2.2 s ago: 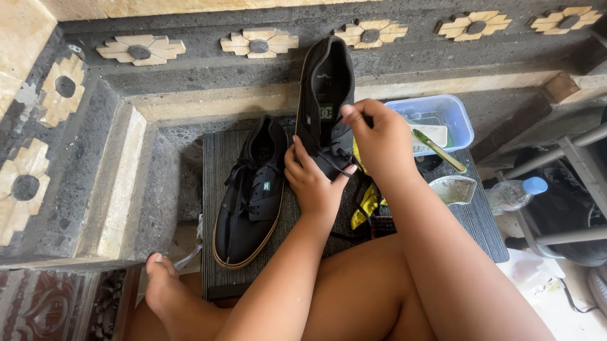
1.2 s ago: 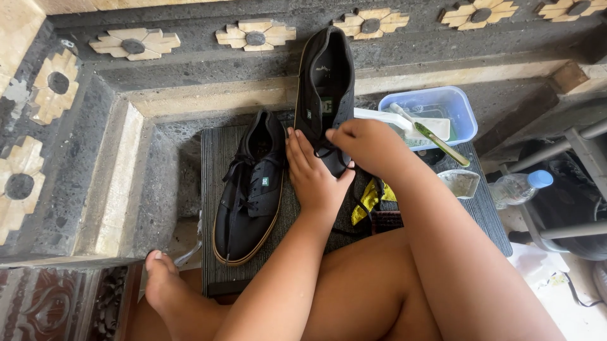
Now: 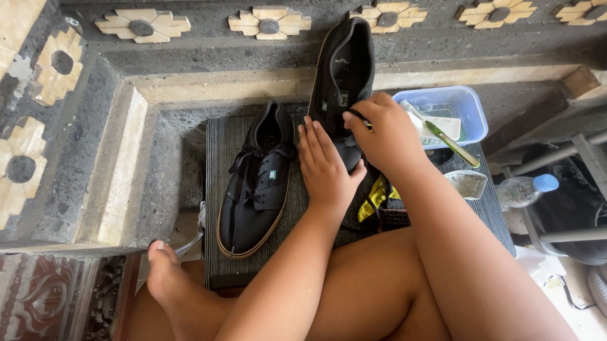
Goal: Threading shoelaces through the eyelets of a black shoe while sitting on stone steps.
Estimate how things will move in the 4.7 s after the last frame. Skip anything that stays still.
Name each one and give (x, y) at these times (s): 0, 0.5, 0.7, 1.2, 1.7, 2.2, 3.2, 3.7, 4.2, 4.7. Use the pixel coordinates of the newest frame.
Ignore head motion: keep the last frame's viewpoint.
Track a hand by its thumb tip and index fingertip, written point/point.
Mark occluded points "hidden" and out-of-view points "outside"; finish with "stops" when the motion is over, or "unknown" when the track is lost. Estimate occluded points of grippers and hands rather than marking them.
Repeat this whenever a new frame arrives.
black canvas shoe: (340, 95) (351, 93) (341, 91) (338, 94) (338, 96) (338, 98) (339, 102) (339, 135) (342, 127) (338, 127)
black shoelace: (355, 119) (364, 137) (377, 125) (374, 128) (356, 129) (360, 123) (365, 121) (349, 154) (346, 151) (344, 153)
left hand: (357, 163)/(316, 123) (364, 149)/(313, 122) (353, 153)/(306, 123) (358, 155)/(304, 123) (352, 142)/(352, 122) (337, 131)/(348, 129) (321, 125)/(315, 138) (330, 162)/(324, 158) (333, 149)/(328, 151) (330, 150)/(326, 151)
right hand: (347, 118)/(350, 116) (359, 89)/(374, 105) (376, 79)/(388, 98) (374, 78)/(367, 104) (362, 109)/(350, 118) (378, 98)/(373, 114) (401, 73)/(417, 86) (348, 154)/(357, 131) (352, 137)/(350, 130) (351, 138)/(351, 131)

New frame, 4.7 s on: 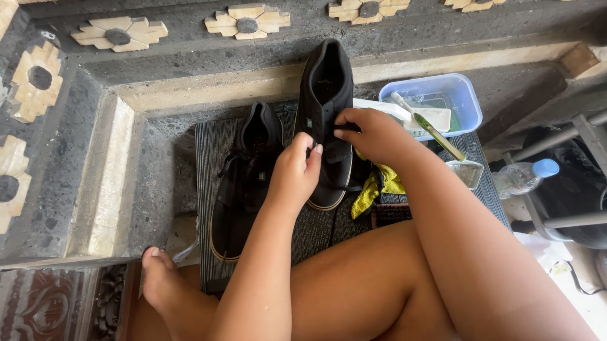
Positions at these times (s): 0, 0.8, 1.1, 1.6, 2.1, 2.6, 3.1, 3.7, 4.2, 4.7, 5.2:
black shoelace: (332, 152) (366, 145) (337, 143) (372, 162) (371, 159) (342, 146) (339, 150) (340, 149) (340, 151) (340, 164) (339, 164)
left hand: (318, 149)/(313, 151) (371, 157)/(362, 144) (335, 144)/(343, 138) (404, 179)/(404, 178) (364, 165)/(358, 176) (317, 153)/(316, 148) (331, 150)/(331, 145) (343, 154)/(324, 132) (333, 151)/(325, 136) (321, 148)/(328, 140) (323, 146)/(331, 138)
right hand: (339, 135)/(339, 129) (361, 85)/(343, 118) (369, 121)/(382, 156) (369, 168)/(371, 161) (409, 94)/(386, 102) (348, 117)/(346, 122) (347, 145)/(345, 158) (345, 144)/(346, 155) (343, 145)/(345, 156) (344, 145)/(348, 159) (349, 139)/(347, 155)

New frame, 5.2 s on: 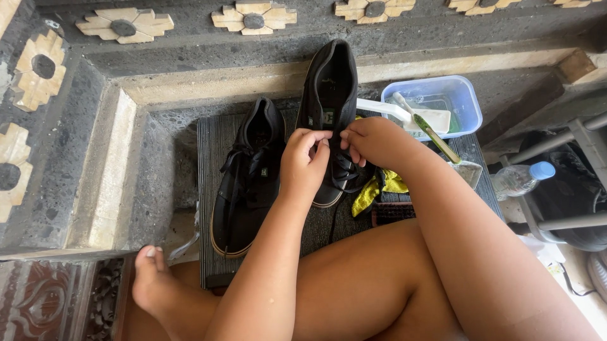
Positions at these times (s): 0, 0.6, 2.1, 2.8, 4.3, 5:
black shoelace: (340, 161) (339, 160) (334, 151) (329, 156) (331, 161) (330, 145)
left hand: (323, 143)/(332, 135) (327, 146)/(327, 140) (328, 137)/(330, 133) (296, 125)/(304, 134) (330, 155)/(310, 171) (310, 115)/(321, 133)
right hand: (350, 137)/(347, 152) (346, 156)/(348, 156) (333, 131)/(340, 94) (338, 138)/(345, 122) (338, 136)/(351, 124) (339, 135)/(340, 124)

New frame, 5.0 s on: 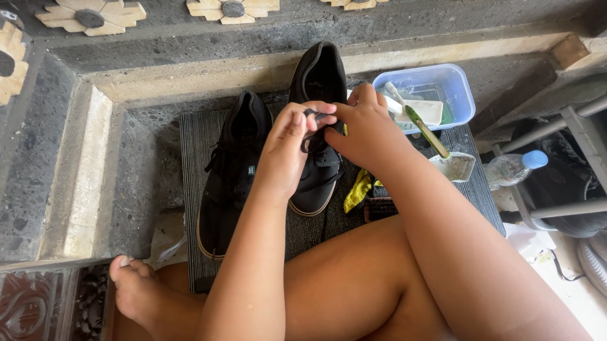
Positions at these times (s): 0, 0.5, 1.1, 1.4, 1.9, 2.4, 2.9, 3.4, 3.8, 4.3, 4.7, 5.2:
black shoelace: (321, 142) (330, 143) (336, 132) (342, 127) (356, 133) (320, 137) (318, 163) (317, 170) (303, 141) (324, 155) (306, 164) (323, 159)
left hand: (298, 112)/(311, 131) (291, 130)/(314, 123) (330, 135)/(324, 140) (333, 137)/(324, 144) (321, 177)/(308, 168) (313, 134)/(316, 119) (303, 140)/(295, 147) (309, 180)/(302, 176) (287, 128)/(299, 129) (261, 136)/(298, 138) (277, 132)/(292, 152) (299, 150)/(305, 167)
right hand: (330, 132)/(331, 119) (330, 114)/(335, 114) (346, 96)/(333, 99) (344, 86)/(345, 93) (377, 73)/(347, 69) (328, 147)/(316, 141) (318, 149)/(328, 166) (305, 144)/(320, 157) (315, 125)/(316, 157) (307, 116)/(311, 129) (313, 144)/(317, 152) (333, 135)/(334, 135)

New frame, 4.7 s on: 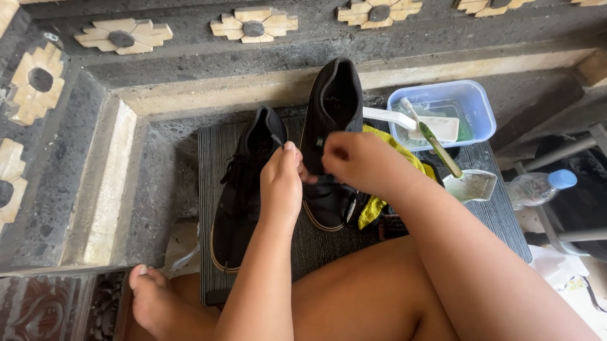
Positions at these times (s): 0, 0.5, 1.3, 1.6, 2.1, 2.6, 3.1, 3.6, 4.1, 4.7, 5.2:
black shoelace: (319, 178) (335, 173) (338, 173) (341, 178) (340, 178) (340, 177) (343, 175) (349, 170) (349, 149) (340, 172) (342, 159)
left hand: (290, 146)/(304, 166) (312, 165)/(317, 181) (312, 162)/(322, 174) (320, 162)/(329, 168) (316, 162)/(327, 163) (319, 161)/(318, 160) (320, 157)/(318, 159) (332, 159)/(315, 121) (329, 160)/(307, 129) (312, 166)/(318, 140) (310, 165)/(317, 143)
right hand: (325, 159)/(329, 166) (346, 150)/(347, 149) (345, 152)/(338, 150) (339, 153)/(337, 148) (340, 152)/(334, 146) (337, 153)/(338, 145) (335, 149)/(336, 144) (335, 129)/(339, 126) (396, 82)/(392, 84) (346, 160)/(347, 150) (394, 85)/(382, 91)

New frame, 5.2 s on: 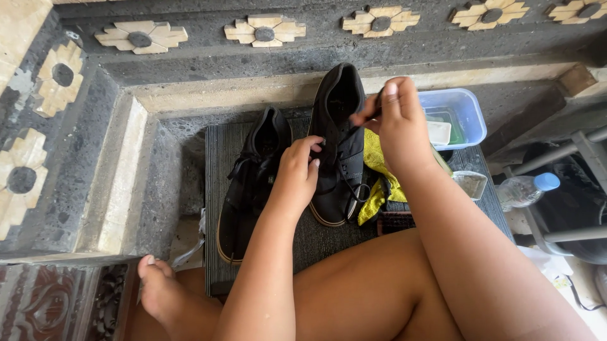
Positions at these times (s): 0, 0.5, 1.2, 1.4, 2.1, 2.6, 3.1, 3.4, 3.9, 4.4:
black shoelace: (345, 156) (346, 173) (346, 145) (347, 147) (346, 170) (344, 158) (340, 164) (321, 157) (316, 156) (358, 144)
left hand: (315, 162)/(322, 142) (347, 200)/(322, 141) (360, 178)/(323, 136) (361, 175)/(316, 134) (352, 177)/(317, 134) (353, 173)/(310, 133) (332, 159)/(317, 131) (287, 146)/(311, 155) (268, 150)/(297, 155) (316, 162)/(331, 127)
right hand: (395, 89)/(384, 93) (348, 157)/(363, 157) (355, 101)/(354, 103) (364, 96)/(361, 96) (335, 160)/(354, 167) (344, 123)/(340, 133) (347, 143)/(344, 151) (348, 138)/(355, 151) (362, 124)/(370, 136) (390, 113)/(378, 100)

